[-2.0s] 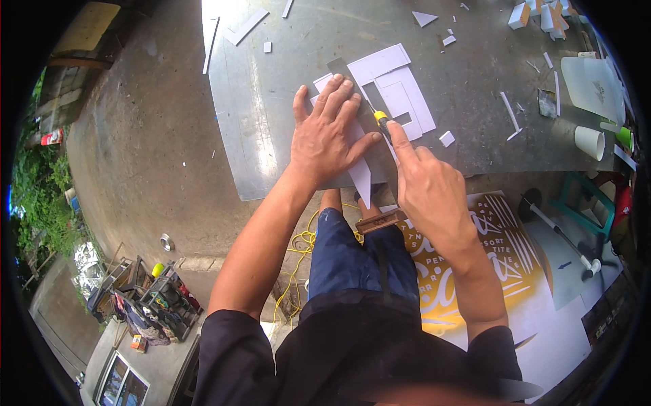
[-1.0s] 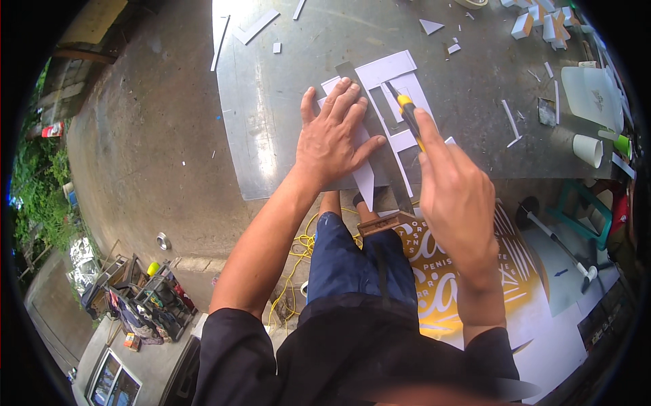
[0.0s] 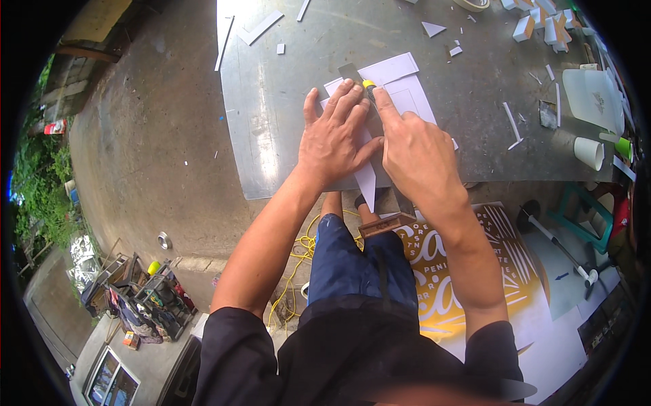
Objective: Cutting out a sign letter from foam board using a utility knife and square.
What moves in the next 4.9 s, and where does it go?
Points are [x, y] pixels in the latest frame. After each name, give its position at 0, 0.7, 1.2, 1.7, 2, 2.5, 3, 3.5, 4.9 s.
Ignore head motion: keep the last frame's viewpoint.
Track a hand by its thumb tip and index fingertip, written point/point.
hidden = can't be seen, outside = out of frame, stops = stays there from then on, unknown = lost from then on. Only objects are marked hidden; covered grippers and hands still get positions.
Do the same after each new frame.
yellow and black utility knife: [371, 92] [393, 137] [407, 171] [397, 91] [371, 74] [374, 74] [368, 80] [375, 95] [374, 71]
right hand: [390, 129]/[382, 90] [413, 181]/[403, 137] [423, 212]/[417, 170] [417, 130]/[411, 89] [397, 110]/[386, 71] [396, 110]/[387, 71] [389, 115]/[381, 78] [397, 136]/[390, 95] [400, 105]/[387, 67]

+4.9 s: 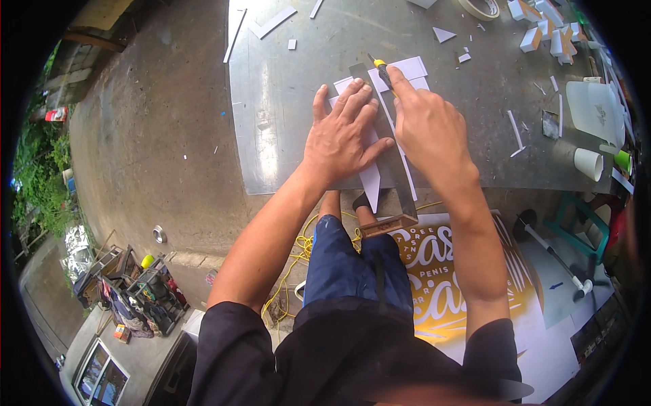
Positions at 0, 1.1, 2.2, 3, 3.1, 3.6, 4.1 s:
yellow and black utility knife: [384, 72] [407, 160] [388, 72] [387, 106] [392, 118] [410, 171] [410, 175]
right hand: [408, 107]/[397, 68] [423, 198]/[418, 159] [409, 105]/[401, 69] [409, 148]/[401, 105] [411, 160]/[406, 118] [425, 211]/[421, 170] [420, 210]/[431, 170]

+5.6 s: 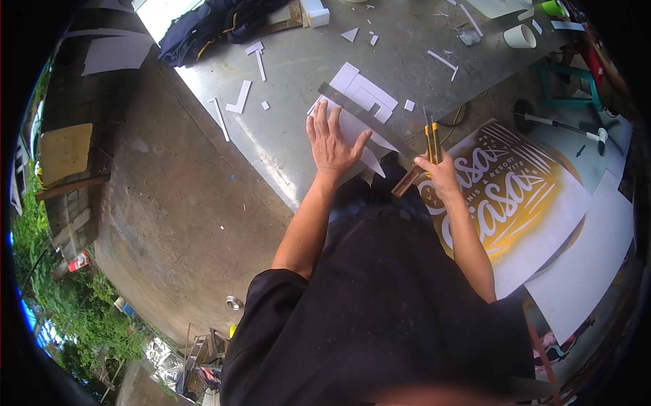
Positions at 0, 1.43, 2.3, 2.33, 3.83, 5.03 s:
yellow and black utility knife: [432, 140] [500, 189] [479, 163] [478, 162] [441, 162] [447, 159]
metal try square with brown handle: [373, 127] [474, 153] [425, 127] [422, 127] [368, 146] [365, 142]
left hand: [369, 132]/[338, 105] [360, 148]/[338, 114] [370, 156]/[349, 128] [369, 156]/[348, 129] [363, 145]/[345, 127] [369, 143]/[347, 126]
right hand: [416, 158]/[423, 153] [480, 195]/[486, 194] [456, 180]/[465, 176] [454, 180]/[462, 176] [421, 183]/[426, 179] [424, 182]/[433, 181]

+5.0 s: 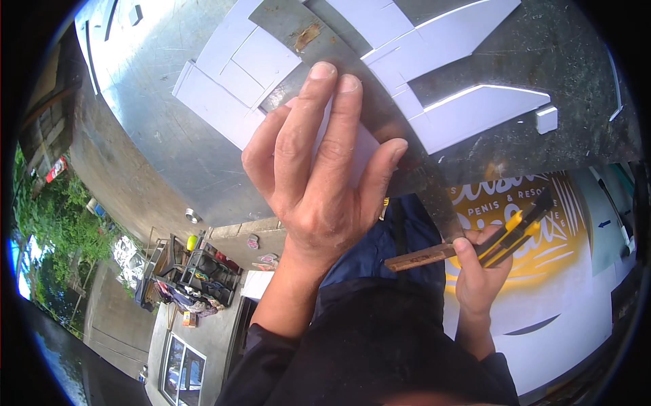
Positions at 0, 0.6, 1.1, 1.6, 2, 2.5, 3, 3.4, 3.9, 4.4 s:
right hand: [458, 239]/[474, 247] [457, 240]/[474, 243] [457, 239]/[476, 242] [457, 240]/[473, 248] [457, 240]/[475, 247] [458, 239]/[474, 246] [457, 239]/[473, 245] [456, 233]/[474, 235] [453, 240]/[474, 238] [446, 246]/[466, 244]

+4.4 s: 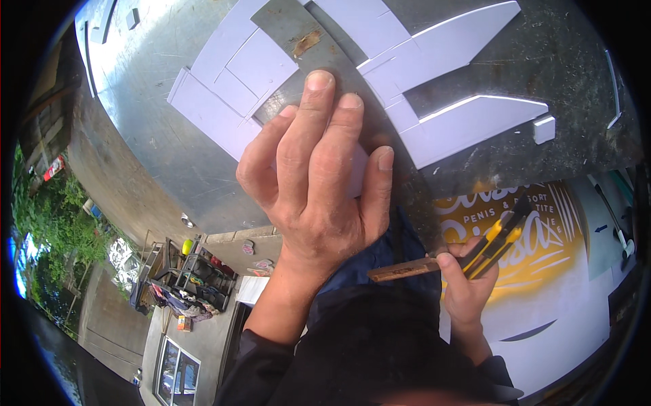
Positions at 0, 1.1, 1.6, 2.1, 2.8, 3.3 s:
left hand: [378, 145]/[350, 97] [393, 154]/[354, 100] [409, 165]/[351, 98] [406, 162]/[352, 101] [407, 167]/[349, 100] [410, 167]/[353, 99]

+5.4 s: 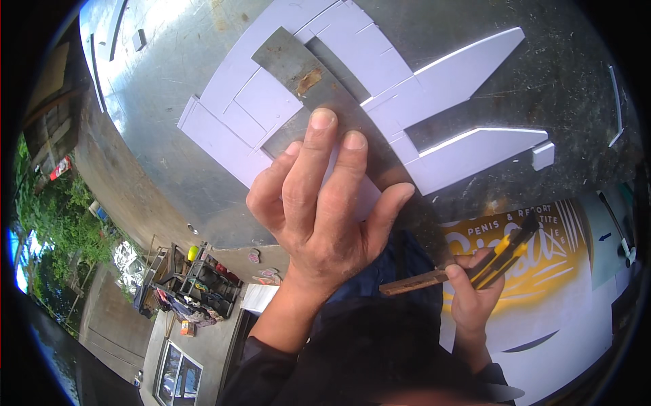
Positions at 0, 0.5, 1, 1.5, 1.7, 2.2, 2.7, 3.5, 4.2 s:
yellow and black utility knife: [505, 256] [504, 255] [507, 257] [505, 259] [506, 258] [506, 256] [506, 254] [545, 277] [544, 275]
metal try square with brown handle: [382, 158] [381, 159] [382, 156] [383, 157] [384, 156] [383, 157] [383, 156] [406, 177] [409, 174]
left hand: [405, 186]/[353, 134] [404, 188]/[353, 135] [406, 188]/[352, 132] [409, 194]/[353, 132] [410, 194]/[355, 130] [410, 192]/[357, 131] [408, 191]/[355, 133] [389, 162]/[365, 125] [395, 145]/[367, 117]
right hand: [449, 267]/[468, 266] [449, 267]/[467, 267] [449, 268]/[469, 268] [447, 269]/[471, 265] [449, 269]/[471, 267] [450, 267]/[471, 268] [450, 265]/[470, 265] [502, 279]/[514, 279] [508, 304]/[513, 291]

